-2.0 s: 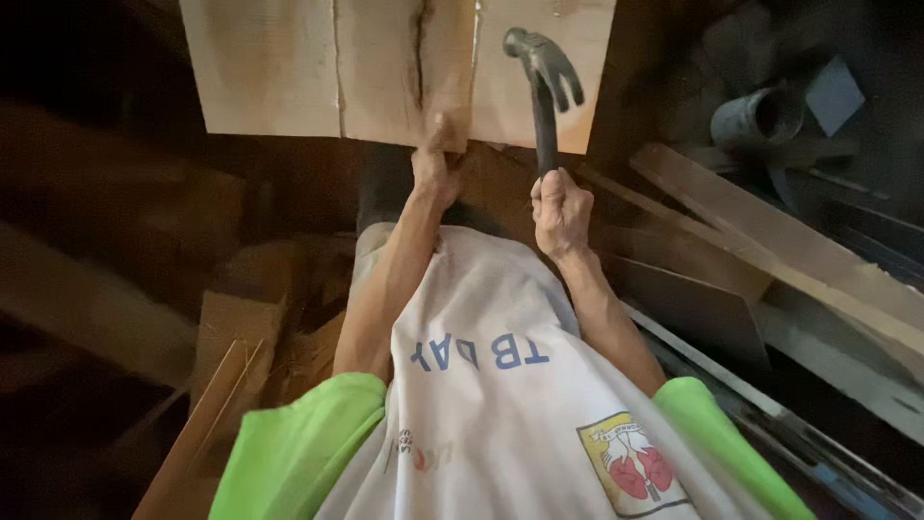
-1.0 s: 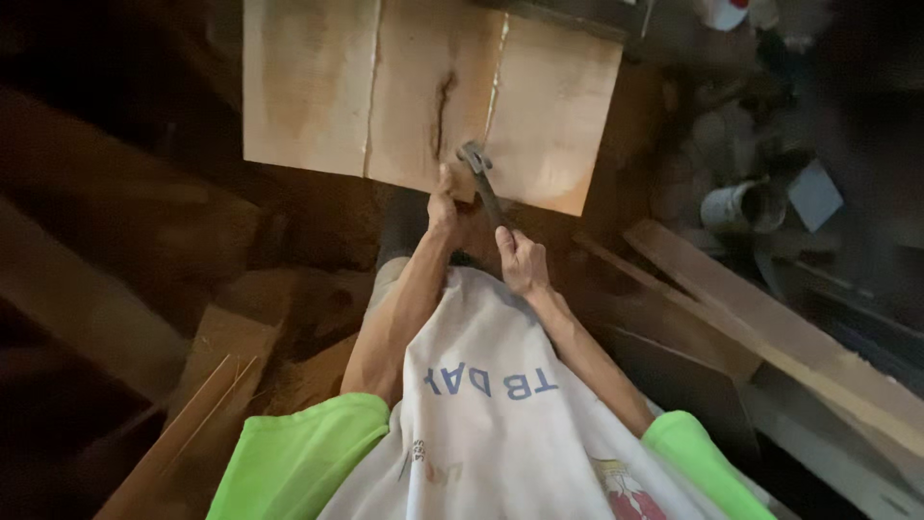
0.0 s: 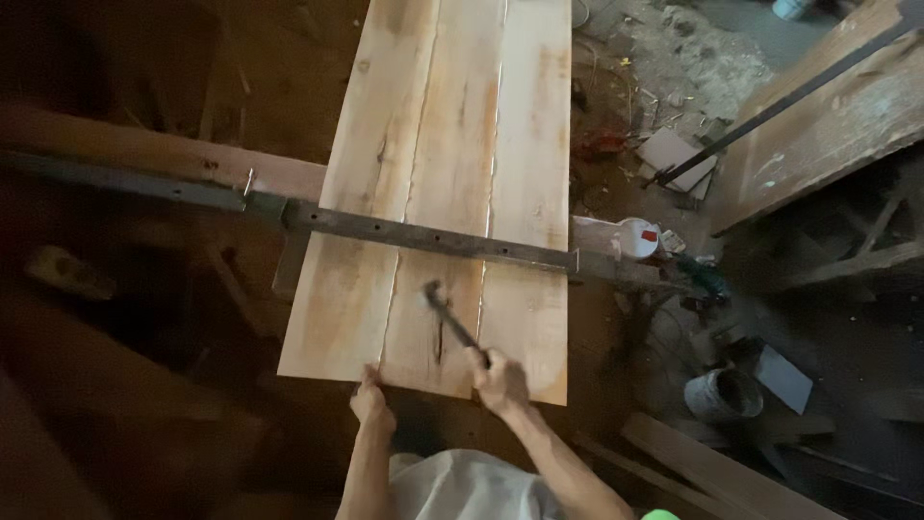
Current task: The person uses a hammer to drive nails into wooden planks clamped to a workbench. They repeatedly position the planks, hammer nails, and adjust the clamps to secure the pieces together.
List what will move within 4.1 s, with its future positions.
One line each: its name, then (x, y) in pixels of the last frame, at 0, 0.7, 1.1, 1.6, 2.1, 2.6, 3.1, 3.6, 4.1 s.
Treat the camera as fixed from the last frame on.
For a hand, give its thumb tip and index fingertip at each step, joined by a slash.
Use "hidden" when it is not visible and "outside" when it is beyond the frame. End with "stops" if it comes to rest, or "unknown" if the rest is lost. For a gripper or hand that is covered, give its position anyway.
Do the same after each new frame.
claw hammer: (456, 325) (546, 329) stops
left hand: (366, 366)/(372, 380) (334, 312)/(324, 314) (334, 308)/(322, 308) (331, 307)/(321, 308) (336, 307)/(321, 308) (336, 303)/(322, 306) (337, 301)/(322, 303) (349, 323)/(339, 326) (451, 320)/(450, 320)
right hand: (471, 352)/(480, 366) (425, 300)/(427, 269) (414, 283)/(403, 250) (400, 321)/(374, 296) (464, 318)/(457, 292) (485, 357)/(472, 326) (471, 387)/(483, 342) (461, 386)/(476, 343) (508, 345)/(499, 359)

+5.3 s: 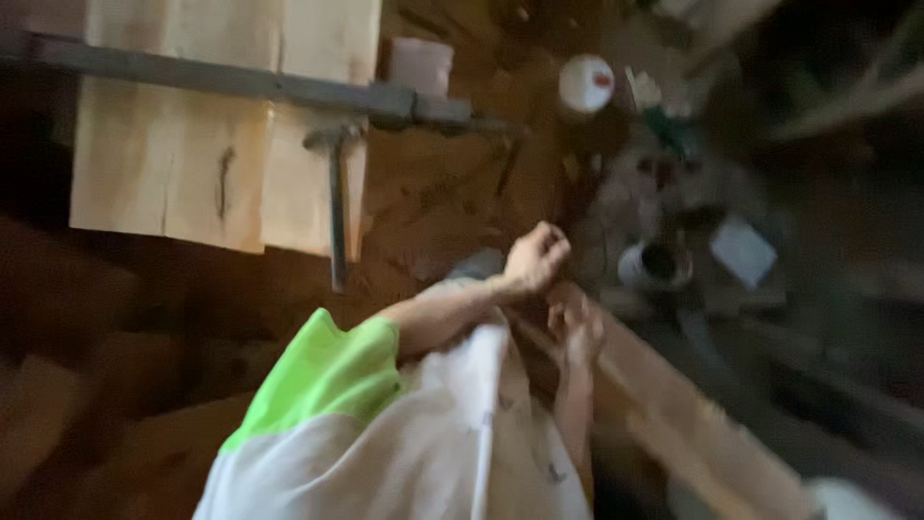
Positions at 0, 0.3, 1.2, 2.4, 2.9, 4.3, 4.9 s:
left hand: (566, 249)/(560, 243) (611, 211)/(599, 207) (628, 115)/(609, 112) outside outside outside outside
right hand: (575, 308)/(571, 306) (621, 279)/(617, 274) (693, 131)/(691, 121) outside outside outside outside

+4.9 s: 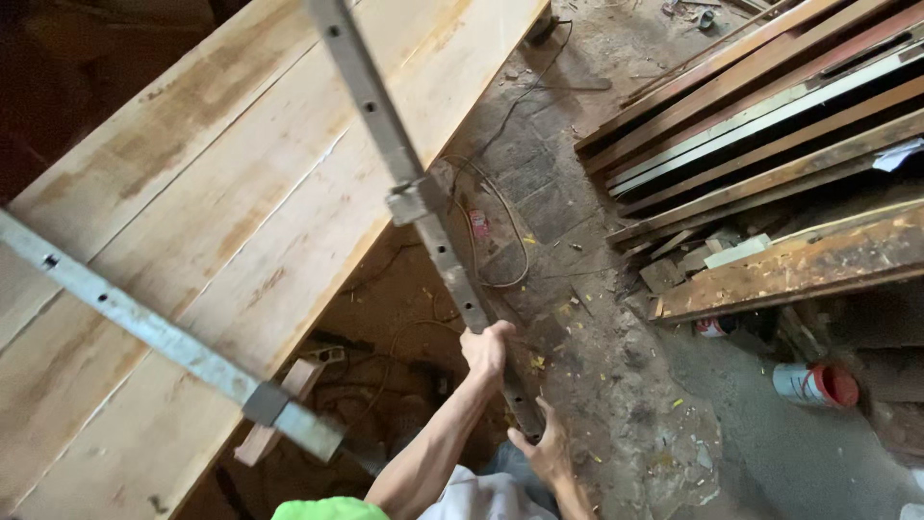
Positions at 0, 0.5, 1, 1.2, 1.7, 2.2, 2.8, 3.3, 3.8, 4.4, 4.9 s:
long dark metal bar clamp: (411, 195) (411, 135) (596, 65) (614, 26) outside outside outside outside outside outside outside
left hand: (506, 327)/(496, 326) (511, 269)/(506, 279) (596, 183)/(596, 191) (596, 157)/(599, 162) (532, 31)/(532, 29) outside outside (525, 2)/outside (560, 33)/(535, 18) (594, 28)/(565, 46) (597, 31)/(563, 49)
right hand: (514, 423)/(543, 391) (559, 372)/(563, 360) (637, 279)/(634, 258) (652, 246)/(630, 243) (598, 134)/(584, 137) (526, 15)/(537, 15) outside (592, 51)/(597, 42) (634, 92)/(632, 87) (598, 66)/(597, 61) (586, 78)/(583, 78)

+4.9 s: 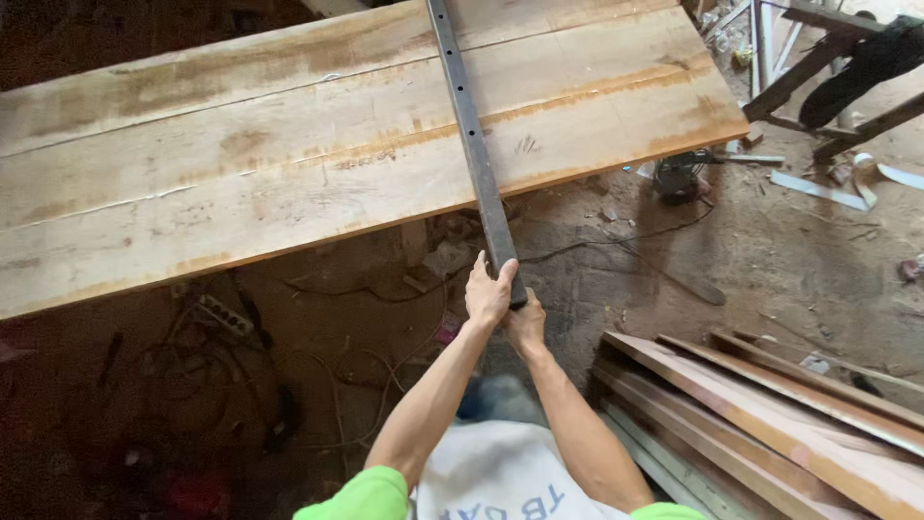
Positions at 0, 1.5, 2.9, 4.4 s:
long dark metal bar clamp: (465, 108) (459, 84) (443, 32) (420, 16)
left hand: (513, 261)/(481, 248) (461, 56)/(431, 35) (460, 59)/(429, 50) (437, 48)/(410, 47)
right hand: (495, 296)/(507, 291) (461, 16)/(475, 16) outside outside

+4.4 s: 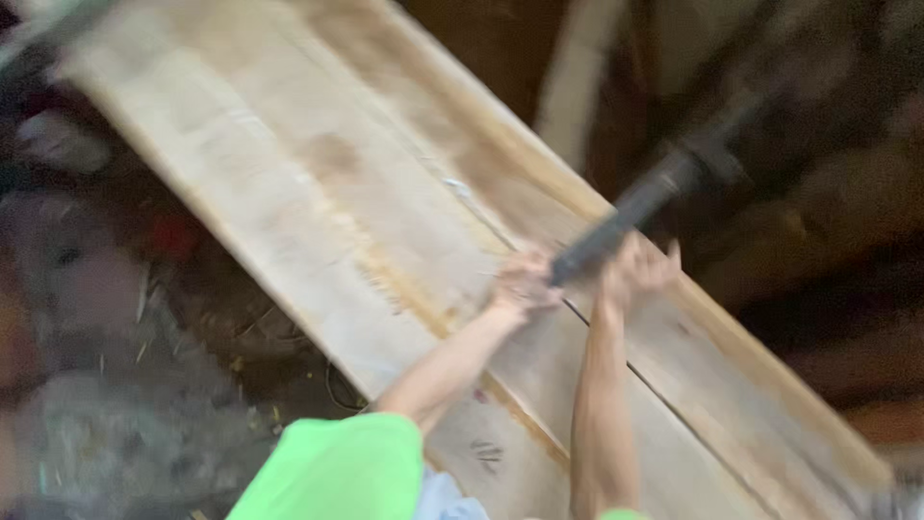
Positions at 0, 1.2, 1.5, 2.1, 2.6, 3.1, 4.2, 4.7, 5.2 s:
long dark metal bar clamp: (580, 257) (443, 371) stops
small metal nail: hidden (248, 516) (149, 459) hidden hidden outside outside outside outside
left hand: (559, 293)/(546, 259) outside (146, 484)/(149, 476) (92, 483)/(93, 498) (29, 381)/(37, 391) (2, 274)/(13, 285) outside outside outside
right hand: (633, 237)/(635, 231) (272, 477)/(277, 452) (171, 439)/(186, 413) (108, 402)/(124, 389) (8, 250)/(32, 239) outside outside outside outside

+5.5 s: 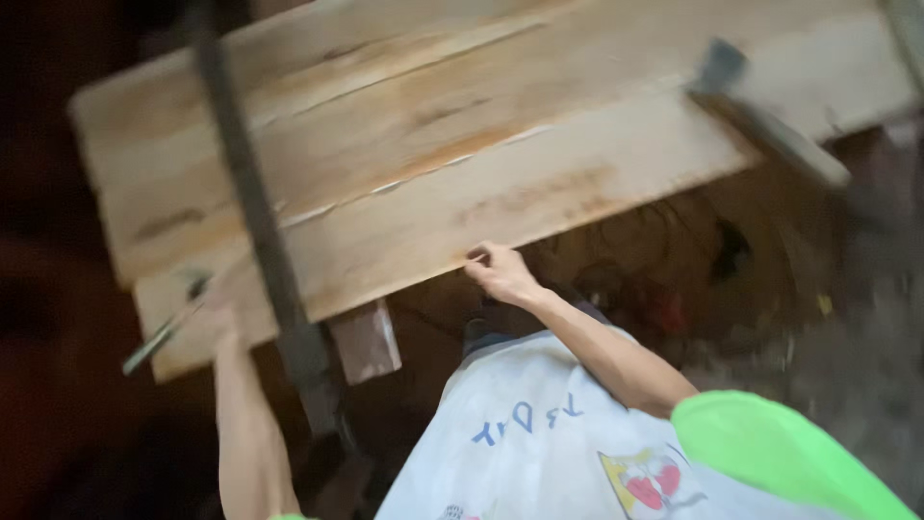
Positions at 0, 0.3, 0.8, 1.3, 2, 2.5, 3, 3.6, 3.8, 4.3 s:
claw hammer: (170, 326) (316, 173) (861, 287) outside outside outside outside outside outside outside
small metal nail: (472, 259) hidden hidden hidden hidden hidden hidden outside outside outside
left hand: (232, 289)/(206, 287) (320, 250)/(308, 225) (808, 248)/(796, 250) outside/(923, 296) outside outside outside outside outside outside
right hand: (469, 264)/(474, 255) (502, 250)/(521, 204) (778, 283)/(781, 289) (890, 348)/(898, 351) outside outside outside outside outside outside

